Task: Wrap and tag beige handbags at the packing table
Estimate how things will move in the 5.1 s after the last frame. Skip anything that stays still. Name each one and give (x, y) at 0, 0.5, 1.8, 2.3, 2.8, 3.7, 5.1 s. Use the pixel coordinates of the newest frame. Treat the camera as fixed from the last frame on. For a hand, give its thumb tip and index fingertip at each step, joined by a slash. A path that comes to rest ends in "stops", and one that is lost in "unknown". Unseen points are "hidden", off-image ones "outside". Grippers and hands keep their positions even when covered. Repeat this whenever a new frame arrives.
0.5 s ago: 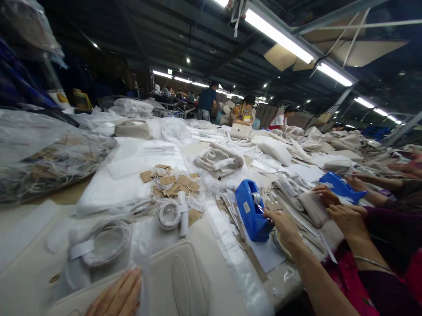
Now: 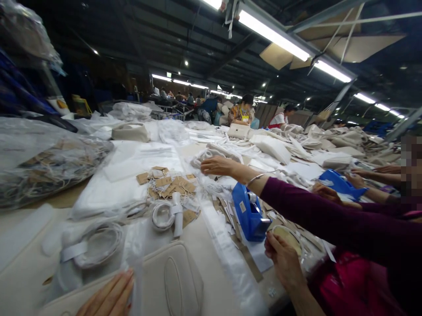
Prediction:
right hand: (266, 232)/(266, 240) (176, 293)/(182, 306) outside/(134, 312) (257, 205)/(257, 214) (266, 237)/(265, 242) (132, 254)/(135, 245) (53, 237)/(74, 233)

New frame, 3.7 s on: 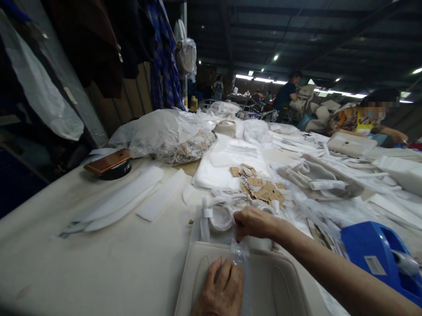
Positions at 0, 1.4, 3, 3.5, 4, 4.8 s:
beige handbag with wrapped straps: (241, 274) (241, 274) (241, 274) (241, 274) (241, 274) (233, 264)
right hand: (239, 239)/(241, 232) (197, 196)/(203, 198) (270, 198)/(264, 200) (261, 202)/(259, 197) (256, 194)/(256, 193) (270, 225)/(270, 209)

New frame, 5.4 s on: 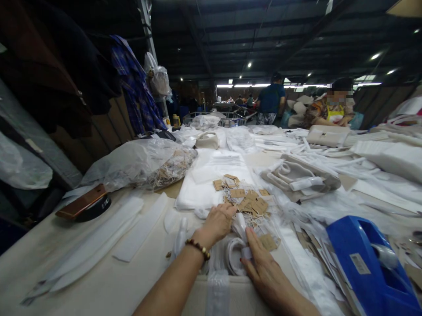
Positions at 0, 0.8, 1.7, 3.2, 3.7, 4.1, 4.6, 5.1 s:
hang tag with string: hidden hidden hidden (280, 273) (280, 307) (296, 291) (314, 275) (302, 285)
left hand: (229, 220)/(235, 215) (216, 223)/(221, 228) (220, 222)/(222, 228) (279, 240)/(270, 248) (292, 231)/(283, 238) (303, 223)/(293, 230) (317, 223)/(315, 234) (311, 225)/(312, 236)
right hand: (246, 258)/(246, 233) (260, 245)/(254, 229) (267, 195)/(269, 200) (296, 233)/(293, 235) (286, 312)/(257, 227) (301, 313)/(267, 244) (299, 282)/(303, 259) (297, 273)/(301, 266)

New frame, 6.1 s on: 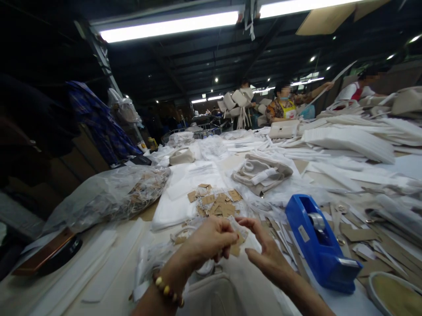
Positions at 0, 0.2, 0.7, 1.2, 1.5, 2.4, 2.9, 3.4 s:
hang tag with string: (227, 267) (228, 268) hidden hidden hidden (185, 245) (186, 250) (184, 245)
left hand: (236, 238)/(234, 242) (225, 245)/(227, 244) (186, 239)/(190, 241) (188, 236)/(195, 236) (185, 241)/(194, 240) (176, 235)/(180, 239) (181, 259)/(188, 248) unknown
right hand: (244, 250)/(236, 224) (217, 251)/(211, 240) (207, 208)/(215, 216) (194, 230)/(193, 236) (204, 220)/(200, 226) (181, 241)/(187, 227) (182, 239)/(190, 223) (182, 237)/(190, 222)

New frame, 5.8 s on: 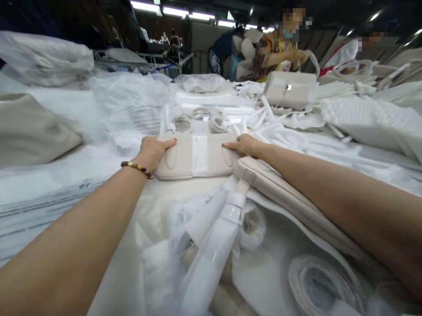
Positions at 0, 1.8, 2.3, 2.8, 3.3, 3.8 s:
beige handbag with wrapped straps: (199, 151) (188, 177) stops
white wrapping strip: (200, 154) (168, 208) stops

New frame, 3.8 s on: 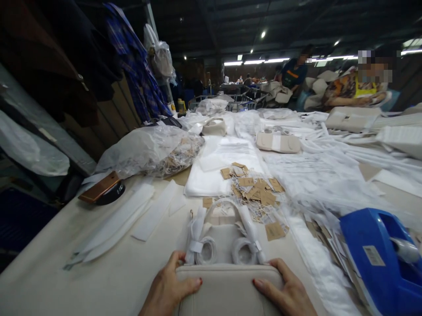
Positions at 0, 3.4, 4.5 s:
beige handbag with wrapped straps: (228, 279) (229, 245) (225, 242)
left hand: (197, 274)/(189, 260) (232, 221)/(236, 228) (225, 217)/(228, 222)

